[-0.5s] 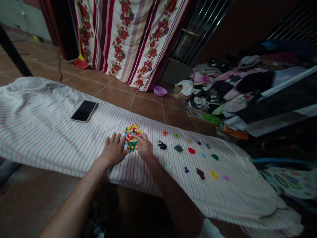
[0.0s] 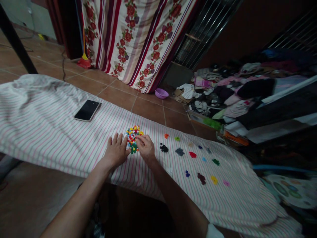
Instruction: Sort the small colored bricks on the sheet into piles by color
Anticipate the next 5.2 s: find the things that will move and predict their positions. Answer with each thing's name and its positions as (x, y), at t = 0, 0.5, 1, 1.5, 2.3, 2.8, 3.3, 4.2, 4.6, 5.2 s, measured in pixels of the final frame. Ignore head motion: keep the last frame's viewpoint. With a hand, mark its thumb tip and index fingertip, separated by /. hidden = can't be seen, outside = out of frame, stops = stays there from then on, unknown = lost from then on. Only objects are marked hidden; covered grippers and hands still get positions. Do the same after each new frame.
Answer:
small light blue brick: hidden (129, 136) (135, 139) (180, 172) (209, 163) (203, 159) (205, 160) (207, 159) hidden hidden
left hand: (130, 149)/(126, 137) (130, 149)/(127, 138) (127, 150)/(126, 139) (126, 150)/(123, 139) (125, 150)/(123, 139) (124, 151)/(123, 139) (125, 151)/(123, 141) (125, 150)/(123, 140) (127, 150)/(123, 139) (121, 147)/(124, 139)
right hand: (138, 139)/(135, 136) (132, 134)/(130, 134) (137, 136)/(134, 136) (184, 175)/(180, 172) (213, 165)/(208, 161) (203, 160)/(202, 156) (206, 161)/(204, 158) (206, 160)/(204, 157) (212, 156)/(207, 150) (140, 148)/(135, 146)

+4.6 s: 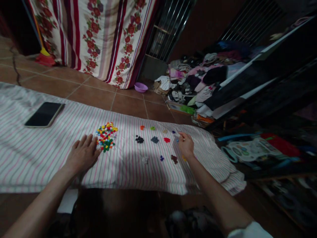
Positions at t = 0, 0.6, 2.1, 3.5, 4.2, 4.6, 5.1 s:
small light blue brick: hidden hidden (120, 140) (180, 141) (180, 142) hidden hidden
left hand: (98, 149)/(95, 138) (91, 148)/(96, 138) (90, 148)/(95, 139) (91, 147)/(94, 140) (91, 147)/(94, 139) (93, 149)/(94, 139) (95, 150)/(95, 139)
right hand: (180, 137)/(177, 133) (112, 144)/(107, 143) (121, 142)/(118, 138) (182, 143)/(179, 141) (183, 142)/(180, 140) (159, 132)/(155, 129) (105, 137)/(101, 135)

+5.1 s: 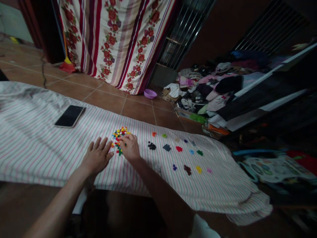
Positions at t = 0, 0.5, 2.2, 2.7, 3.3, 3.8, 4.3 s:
small light blue brick: hidden (116, 138) (185, 149) (197, 154) (193, 154) (195, 153) hidden
left hand: (111, 153)/(111, 142) (111, 153)/(112, 142) (121, 139)/(118, 136) (123, 134)/(118, 133) (123, 134)/(119, 134) (116, 136)/(113, 136) (114, 139)/(113, 135)
right hand: (121, 141)/(117, 139) (116, 137)/(116, 137) (186, 149)/(183, 146) (199, 156)/(198, 154) (196, 157)/(193, 155) (198, 153)/(196, 151) (156, 140)/(149, 138)

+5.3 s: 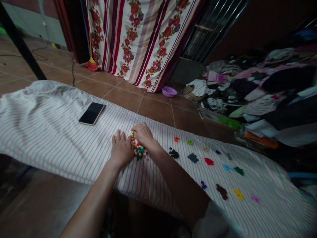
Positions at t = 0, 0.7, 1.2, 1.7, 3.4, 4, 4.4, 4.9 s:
small gray brick: hidden (142, 132) (176, 149) (180, 153) (232, 159) hidden hidden hidden
left hand: (132, 143)/(130, 138) (134, 143)/(132, 137) (141, 147)/(142, 141) (142, 146)/(140, 141) unknown
right hand: (135, 131)/(131, 133) (145, 135)/(140, 132) (176, 150)/(175, 149) (182, 153)/(179, 152) (235, 161)/(230, 158) (231, 153)/(227, 151) (178, 148)/(174, 145) (145, 140)/(140, 138)

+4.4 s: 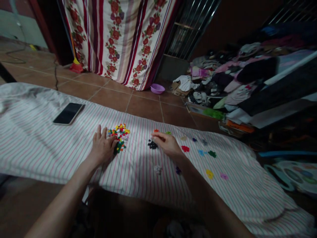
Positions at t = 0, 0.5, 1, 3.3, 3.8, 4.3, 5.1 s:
small gray brick: hidden hidden hidden (215, 147) (208, 144) (207, 145) hidden
left hand: (115, 139)/(116, 137) (114, 139)/(117, 138) (113, 137)/(114, 134) (127, 140)/(129, 137) (128, 138)/(130, 136) (125, 136)/(124, 134) (122, 135)/(122, 132)
right hand: (153, 137)/(151, 136) (124, 134)/(119, 133) (120, 134)/(118, 134) (215, 148)/(213, 145) (210, 146)/(207, 144) (209, 146)/(206, 143) (212, 155)/(209, 153)

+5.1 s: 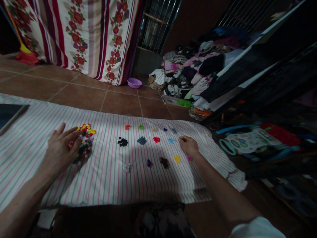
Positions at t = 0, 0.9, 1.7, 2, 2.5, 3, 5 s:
small gray brick: hidden hidden hidden hidden (85, 129) (81, 132) (176, 131)
left hand: (80, 138)/(83, 134) (73, 145)/(78, 141) (69, 144)/(72, 140) (70, 144)/(73, 140) (73, 143)/(75, 139) (71, 145)/(75, 141) (79, 153)/(83, 146)
right hand: (180, 140)/(178, 139) (163, 125)/(160, 122) (92, 132)/(90, 134) (88, 132)/(86, 132) (87, 131)/(85, 132) (79, 134)/(83, 132) (180, 133)/(177, 131)

